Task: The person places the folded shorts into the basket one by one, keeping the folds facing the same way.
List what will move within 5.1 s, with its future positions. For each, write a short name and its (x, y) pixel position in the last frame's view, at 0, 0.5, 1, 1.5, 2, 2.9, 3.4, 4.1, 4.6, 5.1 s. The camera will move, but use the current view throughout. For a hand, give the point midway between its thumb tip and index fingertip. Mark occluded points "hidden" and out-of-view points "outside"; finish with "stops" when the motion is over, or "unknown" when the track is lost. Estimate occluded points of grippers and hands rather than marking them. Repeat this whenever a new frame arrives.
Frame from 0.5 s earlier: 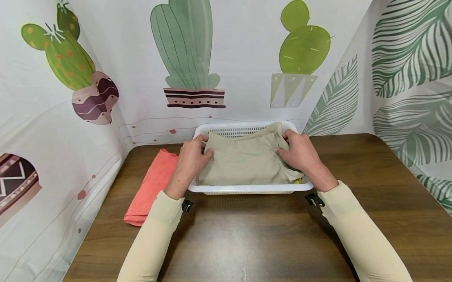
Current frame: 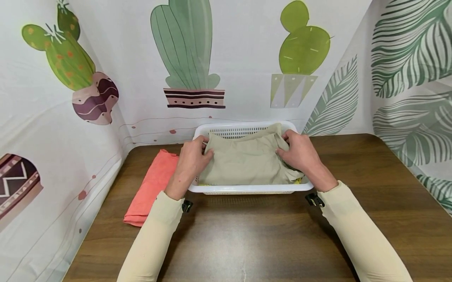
left hand: (211, 145) (212, 145) (212, 146) (212, 147) (212, 148) (210, 150) (210, 151) (207, 154) (200, 159) (191, 163)
right hand: (282, 145) (282, 145) (283, 145) (282, 145) (282, 145) (285, 146) (289, 147) (293, 151) (298, 156) (307, 161)

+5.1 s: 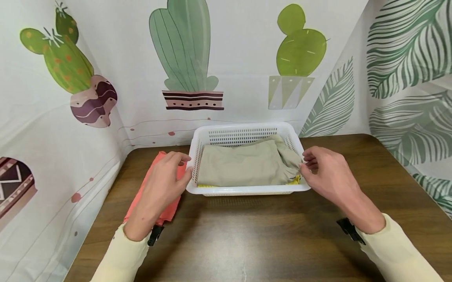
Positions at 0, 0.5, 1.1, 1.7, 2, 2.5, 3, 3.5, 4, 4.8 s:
folded coral shorts: (145, 185) (145, 185) (145, 185) (145, 185) (145, 185) (164, 191) stops
left hand: (190, 165) (181, 170) (177, 173) (172, 176) (172, 178) (172, 180) (172, 182) stops
right hand: (305, 161) (310, 166) (310, 171) stops

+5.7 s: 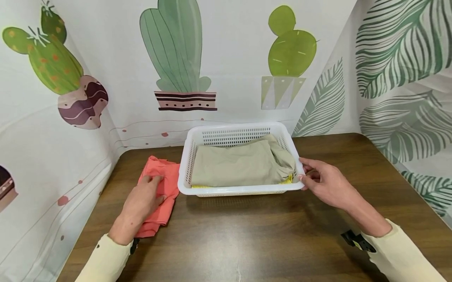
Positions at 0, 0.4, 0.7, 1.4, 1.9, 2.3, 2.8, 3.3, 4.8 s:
folded coral shorts: (157, 196) (157, 198) (156, 200) (156, 204) (157, 206) (158, 208) (158, 209) (158, 211) (158, 214)
left hand: (163, 189) (164, 191) (164, 191) (164, 195) (164, 197) (164, 199) (164, 201) (165, 205) (166, 212)

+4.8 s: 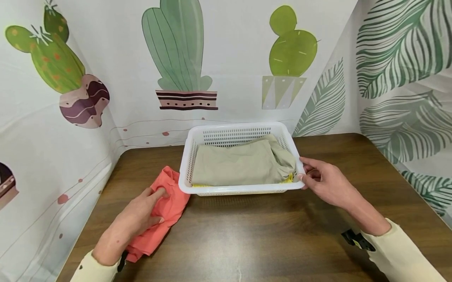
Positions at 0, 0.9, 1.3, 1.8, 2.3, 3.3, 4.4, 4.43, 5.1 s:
folded coral shorts: (159, 212) (159, 214) (158, 215) (157, 217) (158, 218) (161, 223) (172, 230) (173, 230) (188, 229)
left hand: (166, 211) (165, 215) (164, 216) (160, 217) (159, 218) (158, 225) (171, 233) (172, 233) (191, 233)

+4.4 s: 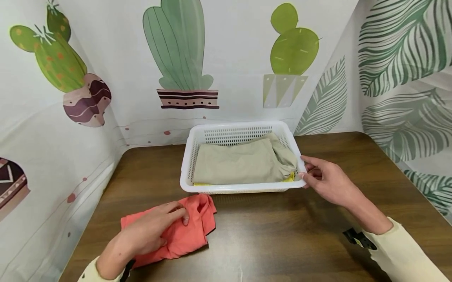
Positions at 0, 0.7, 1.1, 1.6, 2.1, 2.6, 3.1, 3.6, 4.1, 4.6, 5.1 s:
folded coral shorts: (174, 229) (190, 228) (196, 229) (202, 228) (209, 229) (214, 229) (220, 230) (223, 227) (228, 229) (231, 230) (237, 230)
left hand: (173, 232) (193, 232) (201, 234) (208, 234) (215, 235) (220, 236) (226, 235) (228, 233) (233, 235) (236, 235) (242, 235)

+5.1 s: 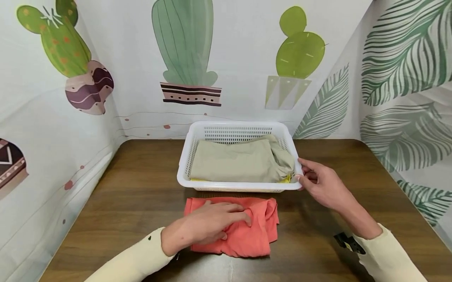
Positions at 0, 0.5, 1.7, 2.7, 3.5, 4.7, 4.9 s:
left hand: (237, 233) (241, 232) (244, 232) (245, 230) (233, 222) (214, 210) (212, 207)
right hand: (299, 169) (299, 169) (299, 168) (300, 169) (301, 168) (295, 186) (291, 189)

